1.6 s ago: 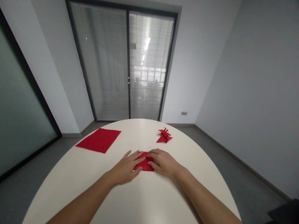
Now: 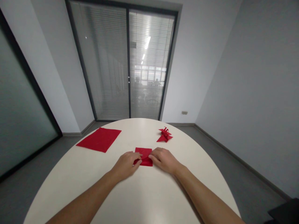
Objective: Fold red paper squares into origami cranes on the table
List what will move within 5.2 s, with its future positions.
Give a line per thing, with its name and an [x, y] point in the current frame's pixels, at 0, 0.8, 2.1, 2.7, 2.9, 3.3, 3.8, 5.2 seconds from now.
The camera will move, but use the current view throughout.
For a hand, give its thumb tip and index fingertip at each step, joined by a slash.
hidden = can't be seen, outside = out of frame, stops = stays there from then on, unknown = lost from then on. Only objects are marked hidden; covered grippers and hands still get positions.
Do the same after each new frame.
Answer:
left hand: [140, 161]/[143, 161] [140, 160]/[145, 158] [141, 163]/[145, 156] [140, 163]/[142, 157] [140, 163]/[141, 158] [139, 160]/[141, 158] [137, 155]/[140, 151] [139, 158]/[142, 155]
right hand: [150, 156]/[152, 159] [151, 155]/[148, 151] [146, 168]/[144, 156] [149, 161]/[145, 157] [149, 160]/[146, 159] [149, 158]/[147, 160] [150, 157]/[147, 156] [147, 173]/[143, 168]

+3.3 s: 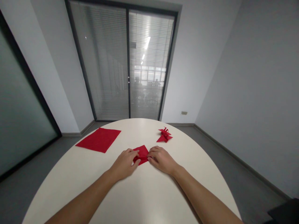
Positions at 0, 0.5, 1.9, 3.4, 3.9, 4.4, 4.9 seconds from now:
left hand: [139, 160]/[141, 158] [136, 155]/[140, 151] [138, 158]/[142, 155] [140, 161]/[141, 155] [142, 164]/[143, 157] [141, 161]/[143, 154] [142, 159]/[143, 148]
right hand: [149, 158]/[147, 160] [150, 156]/[146, 156] [147, 173]/[143, 168] [148, 161]/[143, 158] [147, 160]/[143, 151] [147, 159]/[143, 149] [149, 157]/[145, 150]

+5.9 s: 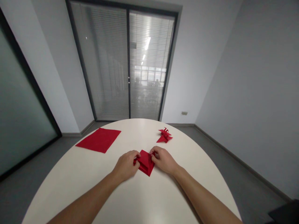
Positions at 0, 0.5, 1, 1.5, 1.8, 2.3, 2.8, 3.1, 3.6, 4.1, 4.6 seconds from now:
partly folded red origami paper: [146, 162] [145, 163] [146, 163] [147, 163] [147, 164] [149, 164] [150, 166] [150, 167] [150, 167] [149, 169] [147, 168]
left hand: [135, 162]/[140, 158] [135, 160]/[139, 158] [137, 156]/[138, 156] [139, 157]/[139, 159] [140, 157]/[140, 158] [141, 159]/[142, 158] [142, 157]/[143, 160] [142, 157]/[143, 157] [142, 157]/[143, 157] [140, 156]/[140, 157] [138, 154]/[138, 155]
right hand: [154, 157]/[150, 156] [153, 157]/[150, 154] [152, 155]/[150, 154] [152, 155]/[153, 155] [151, 155]/[151, 153] [147, 154]/[149, 150] [148, 152]/[148, 152] [148, 153]/[146, 153] [148, 153]/[145, 150] [148, 154]/[146, 153] [147, 156]/[145, 157]

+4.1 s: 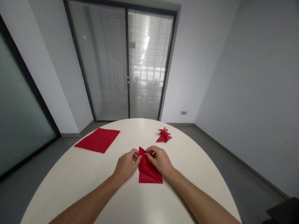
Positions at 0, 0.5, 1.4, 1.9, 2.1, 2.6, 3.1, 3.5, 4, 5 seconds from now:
partly folded red origami paper: [148, 169] [146, 168] [147, 174] [143, 176] [142, 173] [139, 169] [137, 162] [140, 158] [143, 161] [145, 166]
left hand: [139, 156]/[139, 157] [137, 154]/[137, 155] [141, 155]/[142, 155] [138, 151]/[138, 153] [137, 151]/[136, 151] [134, 149]/[134, 149] [129, 146]/[129, 142] [138, 158]/[141, 152] [139, 162]/[143, 155] [139, 168]/[149, 161]
right hand: [148, 154]/[145, 153] [146, 156]/[144, 157] [146, 157]/[145, 157] [144, 160]/[142, 156] [145, 162]/[143, 156] [141, 172]/[134, 166] [143, 168]/[137, 163] [143, 165]/[138, 161] [147, 165]/[142, 153] [148, 169]/[144, 151]

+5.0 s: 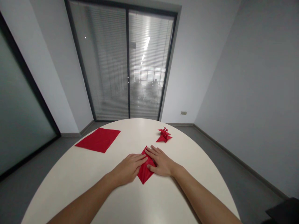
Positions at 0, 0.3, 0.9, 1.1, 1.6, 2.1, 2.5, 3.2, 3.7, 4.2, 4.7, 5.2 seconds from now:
partly folded red origami paper: [145, 166] [146, 166] [146, 167] [146, 168] [146, 168] [142, 159] [141, 157] [141, 154] [141, 153] [142, 153] [142, 150] [142, 157]
left hand: [139, 167]/[150, 160] [139, 168]/[151, 162] [139, 168]/[151, 164] [138, 168]/[151, 164] [139, 167]/[149, 161] [140, 163]/[144, 154] [141, 162]/[141, 152] [140, 163]/[141, 153] [135, 161]/[140, 155] [135, 155]/[138, 155] [134, 150]/[134, 146] [133, 152]/[133, 151]
right hand: [149, 168]/[145, 150] [149, 169]/[144, 151] [149, 164]/[145, 149] [150, 158]/[146, 148] [149, 165]/[146, 150] [146, 174]/[141, 155] [145, 179]/[140, 156] [150, 162]/[145, 161] [151, 157]/[150, 158] [149, 160]/[146, 159] [150, 150]/[147, 150] [150, 154]/[150, 156]

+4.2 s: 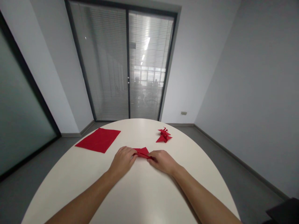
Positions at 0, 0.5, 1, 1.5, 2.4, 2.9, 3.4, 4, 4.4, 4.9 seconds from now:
left hand: [136, 155]/[138, 155] [134, 150]/[134, 146] [133, 152]/[133, 151] [141, 162]/[144, 154] [138, 165]/[142, 161] [138, 159]/[140, 161] [137, 160]/[143, 158] [138, 160]/[140, 154] [140, 166]/[140, 154] [138, 164]/[141, 155]
right hand: [149, 160]/[146, 159] [150, 150]/[147, 150] [150, 154]/[150, 156] [151, 153]/[152, 155] [146, 165]/[143, 160] [149, 158]/[149, 159] [150, 158]/[145, 159] [147, 166]/[141, 164] [148, 162]/[143, 157] [153, 159]/[144, 154]

